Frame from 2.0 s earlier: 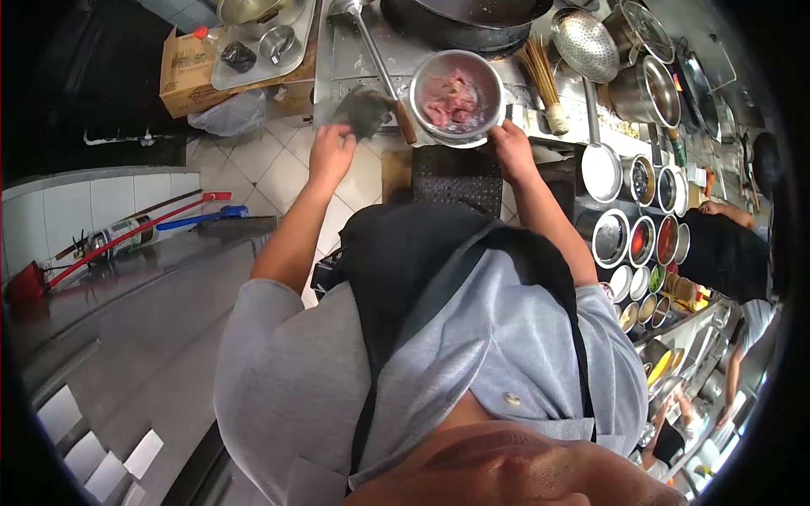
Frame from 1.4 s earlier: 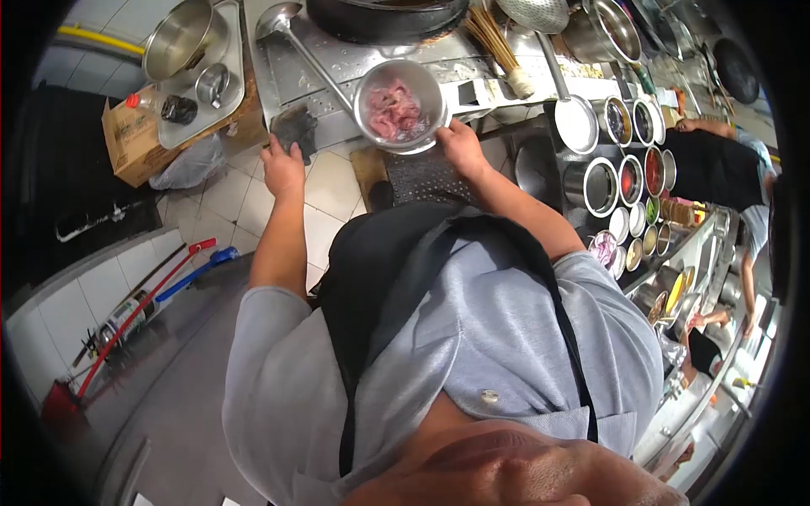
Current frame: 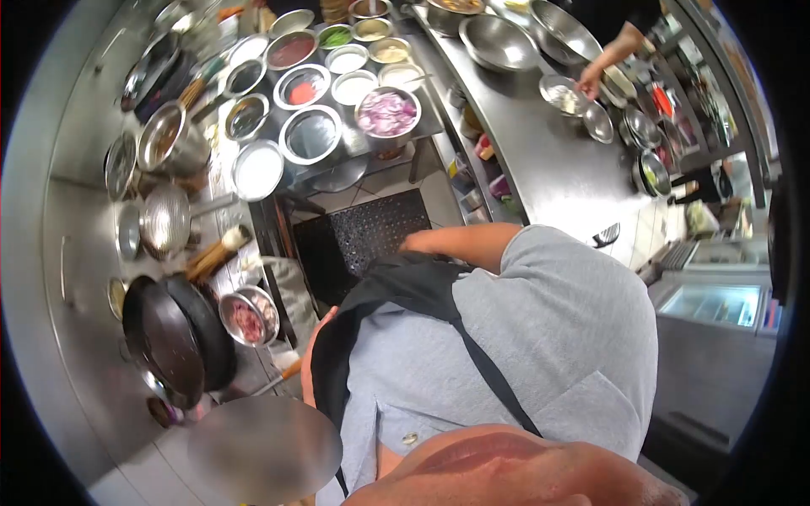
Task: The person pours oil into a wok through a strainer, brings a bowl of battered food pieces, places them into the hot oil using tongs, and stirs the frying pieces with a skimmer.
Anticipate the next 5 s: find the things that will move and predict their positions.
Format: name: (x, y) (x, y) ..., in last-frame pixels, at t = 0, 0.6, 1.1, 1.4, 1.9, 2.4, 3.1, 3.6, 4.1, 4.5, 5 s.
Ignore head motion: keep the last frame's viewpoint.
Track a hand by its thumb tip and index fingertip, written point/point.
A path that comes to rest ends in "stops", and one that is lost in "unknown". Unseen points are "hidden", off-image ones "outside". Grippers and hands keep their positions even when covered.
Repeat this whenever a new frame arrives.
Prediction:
steel bowl of battered pieces: (563, 96) (563, 96) (563, 96) (548, 133) (345, 202) (306, 448) (250, 418) (207, 310) (161, 180) (208, 159) (260, 113)
left hand: (335, 320)/(339, 305) (415, 233)/(418, 226) (409, 220)/(411, 217) (406, 234)/(405, 223) (330, 275)/(327, 264) (332, 420)/(332, 416) (289, 418)/(285, 414) (242, 345)/(234, 341) (186, 271)/(189, 259) (212, 253)/(218, 249) (259, 224)/(259, 221)
right hand: (409, 259)/(405, 251) (465, 225)/(463, 225) (532, 149)/(523, 154) (538, 147)/(540, 148) (382, 170)/(377, 163) (302, 351)/(299, 347) (132, 200)/(129, 186) (210, 189)/(205, 184) (423, 224)/(443, 233) (438, 209)/(443, 209) (473, 213)/(475, 214)

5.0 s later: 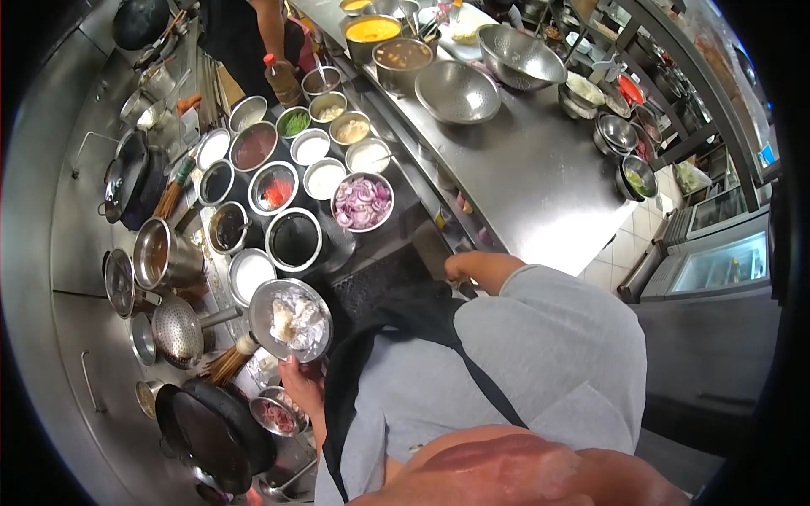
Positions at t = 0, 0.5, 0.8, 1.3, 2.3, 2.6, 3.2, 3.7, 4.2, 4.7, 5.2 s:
steel bowl of battered pieces: (290, 320) (289, 321) (288, 323) (291, 319) (286, 314) (282, 314) (275, 321) (260, 391) (254, 425) (240, 428) (236, 411)
left hand: (294, 359)/(291, 353) (298, 362)/(295, 356) (298, 362)/(295, 358) (302, 362)/(297, 357) (298, 355)/(294, 348) (296, 356)/(294, 352) (301, 364)/(293, 358) (290, 416)/(284, 409) (282, 440)/(279, 431) (275, 446)/(271, 439) (270, 426)/(269, 422)
right hand: (453, 279)/(454, 277) (437, 268)/(442, 265) (433, 267)/(435, 265) (437, 260)/(437, 259) (435, 264)/(439, 264) (450, 272)/(452, 272) (439, 264)/(439, 264) (407, 285)/(409, 282) (291, 162)/(293, 201) (356, 304)/(357, 302) (375, 289)/(375, 288)

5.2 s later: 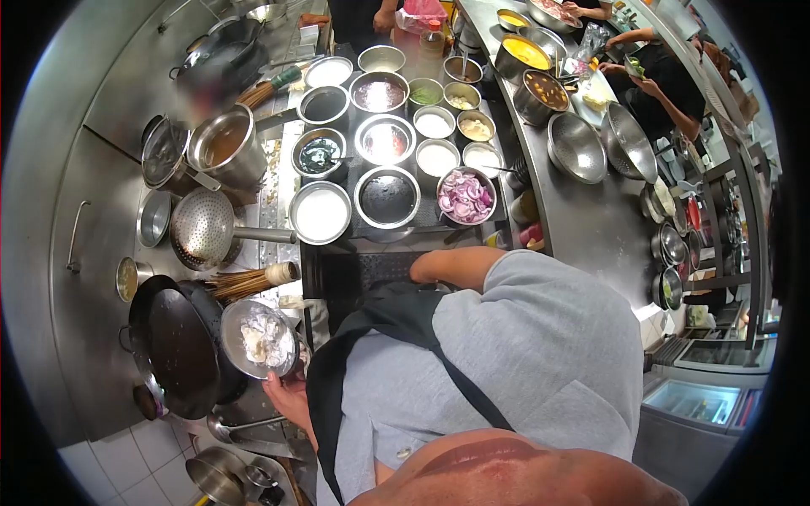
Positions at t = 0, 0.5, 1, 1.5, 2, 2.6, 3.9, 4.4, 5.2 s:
steel bowl of battered pieces: (259, 339) (261, 338) (263, 338) (258, 341) (249, 406) (289, 441) (403, 493) (389, 497) (360, 501)
metal tongs: hidden hidden hidden hidden (252, 482) (252, 482) (271, 499) (266, 487) (286, 498)
left hand: (275, 374)/(273, 369) (271, 373)/(275, 366) (270, 372)/(272, 365) (279, 374)/(270, 370) (272, 427)/(269, 422) (316, 453)/(312, 448) (425, 493)/(425, 490) (413, 498)/(411, 495) (385, 503)/(383, 498)
right hand: (431, 281)/(429, 281) (438, 283)/(433, 281) (432, 286)/(431, 284) (432, 281)/(427, 280) (368, 273)/(373, 266) (210, 212)/(202, 209) (277, 488)/(280, 480) (265, 468)/(268, 467) (286, 471)/(289, 469)

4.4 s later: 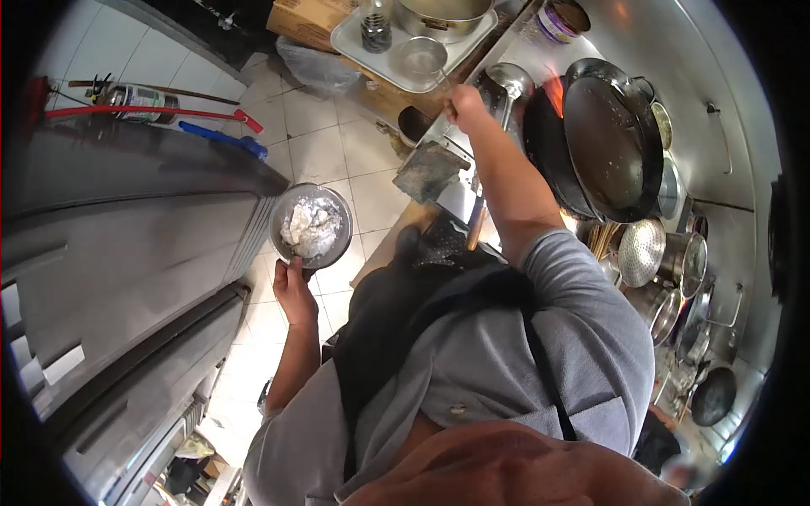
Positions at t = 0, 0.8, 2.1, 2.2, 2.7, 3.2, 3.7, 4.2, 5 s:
steel bowl of battered pieces: (311, 226) (334, 185) (526, 188) (530, 190) (534, 196) (562, 166) (534, 168) (537, 169) (541, 180)
metal tongs: (440, 75) (440, 113) (628, 210) (605, 222) (598, 235) (659, 189) (635, 168) (592, 233) (634, 212)
left hand: (293, 260)/(299, 260) (309, 219)/(315, 216) (499, 197)/(498, 193) (501, 200)/(499, 199) (505, 205)/(500, 209) (540, 172)/(535, 169) (508, 176)/(504, 179) (509, 182)/(501, 185) (514, 189)/(507, 196)
right hand: (445, 88)/(443, 92) (465, 150)/(455, 146) (631, 237)/(636, 233) (620, 252)/(625, 241) (608, 257)/(612, 243) (669, 223)/(661, 218) (644, 180)/(647, 187) (601, 252)/(608, 235) (636, 230)/(641, 229)

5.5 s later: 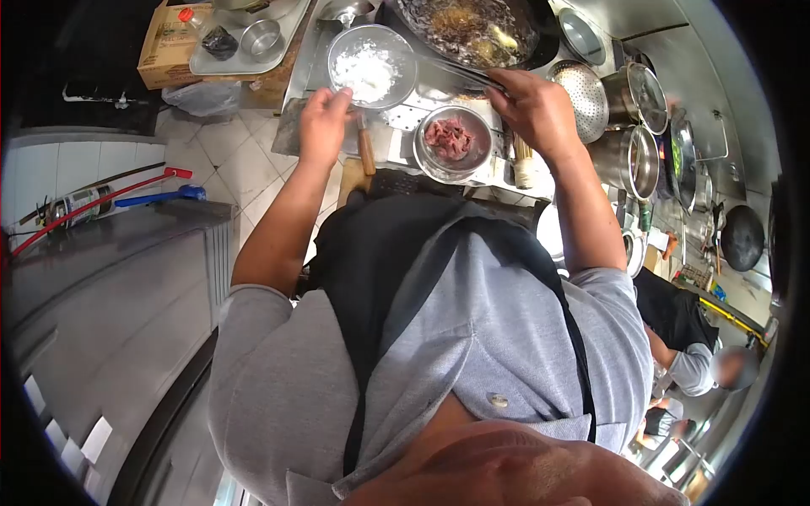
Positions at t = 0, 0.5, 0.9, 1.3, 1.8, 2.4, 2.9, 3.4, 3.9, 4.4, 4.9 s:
steel bowl of battered pieces: (372, 67) (387, 62) (382, 56) (378, 56) (314, 113) (198, 217) (514, 245) (469, 435) (470, 471) hidden hidden
metal tongs: (456, 70) (483, 63) (481, 54) (455, 48) outside (264, 48) hidden hidden hidden (261, 45) (261, 45)
left hand: (349, 89)/(347, 103) (360, 84)/(360, 91) (360, 81)/(360, 86) (354, 83)/(354, 85) (304, 136)/(310, 140) (225, 245)/(232, 245) (394, 196)/(399, 197) (415, 281)/(412, 277) (358, 302)/(355, 294) (295, 327)/(289, 318) (254, 302)/(258, 297)
right hand: (491, 92)/(489, 74) (514, 87)/(519, 74) (506, 78)/(514, 66) (502, 68)/(506, 59) (481, 19)/(493, 13) (260, 61)/(266, 64) (490, 237)/(488, 240) (443, 426)/(442, 427) (479, 401)/(466, 398) (454, 283)/(456, 285) (440, 256)/(447, 256)

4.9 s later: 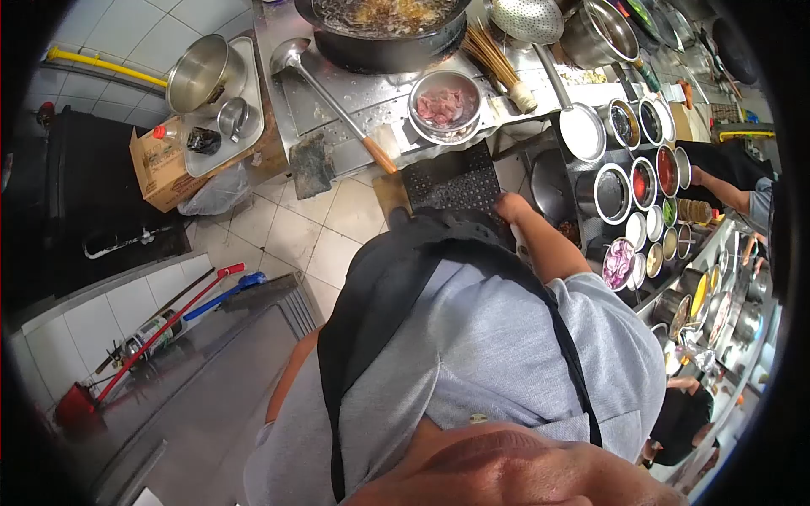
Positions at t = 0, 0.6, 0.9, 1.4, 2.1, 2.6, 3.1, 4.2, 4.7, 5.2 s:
left hand: (346, 335)/(348, 330) (388, 211)/(382, 213) (419, 227)/(415, 226) (369, 233)/(364, 234) (366, 156)/(364, 160) unknown
right hand: (496, 214)/(502, 211) (511, 199)/(509, 196) (520, 195)/(518, 192) (520, 199)/(522, 195) (511, 209)/(511, 206) (509, 199)/(511, 199) (500, 200)/(507, 198) (602, 18)/(596, 17) outside outside

